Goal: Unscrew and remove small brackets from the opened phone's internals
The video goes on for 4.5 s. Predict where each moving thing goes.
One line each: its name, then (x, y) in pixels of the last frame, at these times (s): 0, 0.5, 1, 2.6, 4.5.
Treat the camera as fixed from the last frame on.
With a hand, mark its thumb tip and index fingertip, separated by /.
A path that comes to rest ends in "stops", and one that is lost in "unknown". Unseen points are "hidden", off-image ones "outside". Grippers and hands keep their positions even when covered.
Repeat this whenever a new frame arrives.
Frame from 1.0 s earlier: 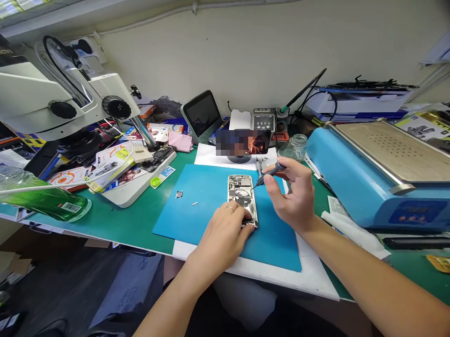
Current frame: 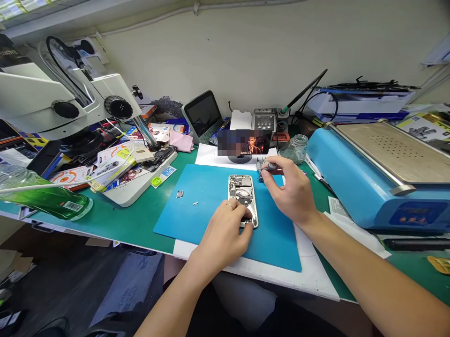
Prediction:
dark gray precision screwdriver: (269, 168) (265, 172) (261, 189) (257, 193) (257, 193)
cream cigarette pack: (141, 153) (141, 153) (141, 153) hidden outside
right hand: (264, 170)/(263, 160) (262, 173)/(257, 172) (259, 187)/(253, 188) (259, 183)/(250, 188) outside/(235, 318)

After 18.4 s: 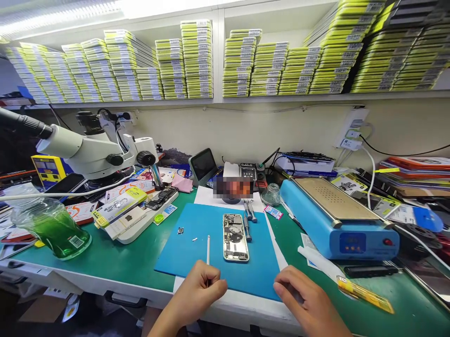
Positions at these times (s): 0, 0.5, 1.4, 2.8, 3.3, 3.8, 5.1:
slim white cigarette: (208, 250) (207, 250) (204, 255) (206, 251) (205, 249) (201, 243) (216, 227)
left hand: (227, 282)/(205, 290) (225, 279)/(203, 290) (222, 281)/(198, 294) (228, 281)/(215, 293) (222, 279)/(219, 281) (225, 271)/(221, 270) (242, 254)/(237, 248)
right hand: (274, 281)/(278, 295) (273, 279)/(278, 295) (276, 288)/(278, 298) (300, 302)/(289, 309) unknown

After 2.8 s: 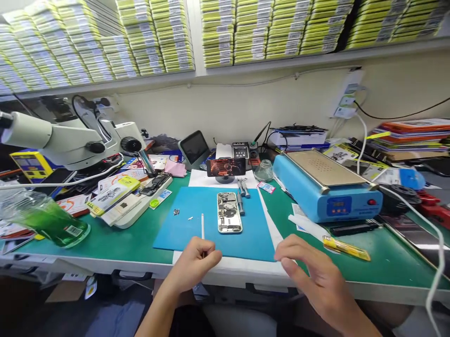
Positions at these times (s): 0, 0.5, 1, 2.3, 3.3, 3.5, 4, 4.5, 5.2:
dark gray precision screwdriver: (240, 204) (240, 204) (240, 204) (245, 203) (250, 195) (246, 192) (248, 191) (246, 203) (247, 202)
slim white cigarette: (202, 227) (201, 224) (197, 220) (212, 205) stops
left hand: (224, 249)/(213, 260) (219, 248)/(216, 251) (221, 241)/(218, 242) (237, 225)/(233, 221) (239, 225)/(235, 220) stops

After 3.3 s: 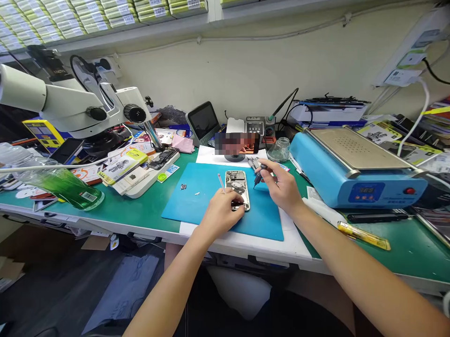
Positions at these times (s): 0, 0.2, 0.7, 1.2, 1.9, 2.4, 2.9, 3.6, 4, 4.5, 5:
dark gray precision screwdriver: (262, 175) (259, 172) (260, 170) (257, 182) (258, 181) (268, 176) (262, 175) (254, 184) (252, 174) stops
right hand: (261, 170)/(255, 161) (255, 174)/(254, 156) (256, 176)/(260, 156) (250, 188)/(251, 166) (250, 187)/(253, 165) (263, 174)/(263, 173) (257, 180)/(254, 179) (252, 194)/(250, 197) (253, 187)/(259, 181) (254, 184)/(264, 187) (257, 180)/(263, 179)

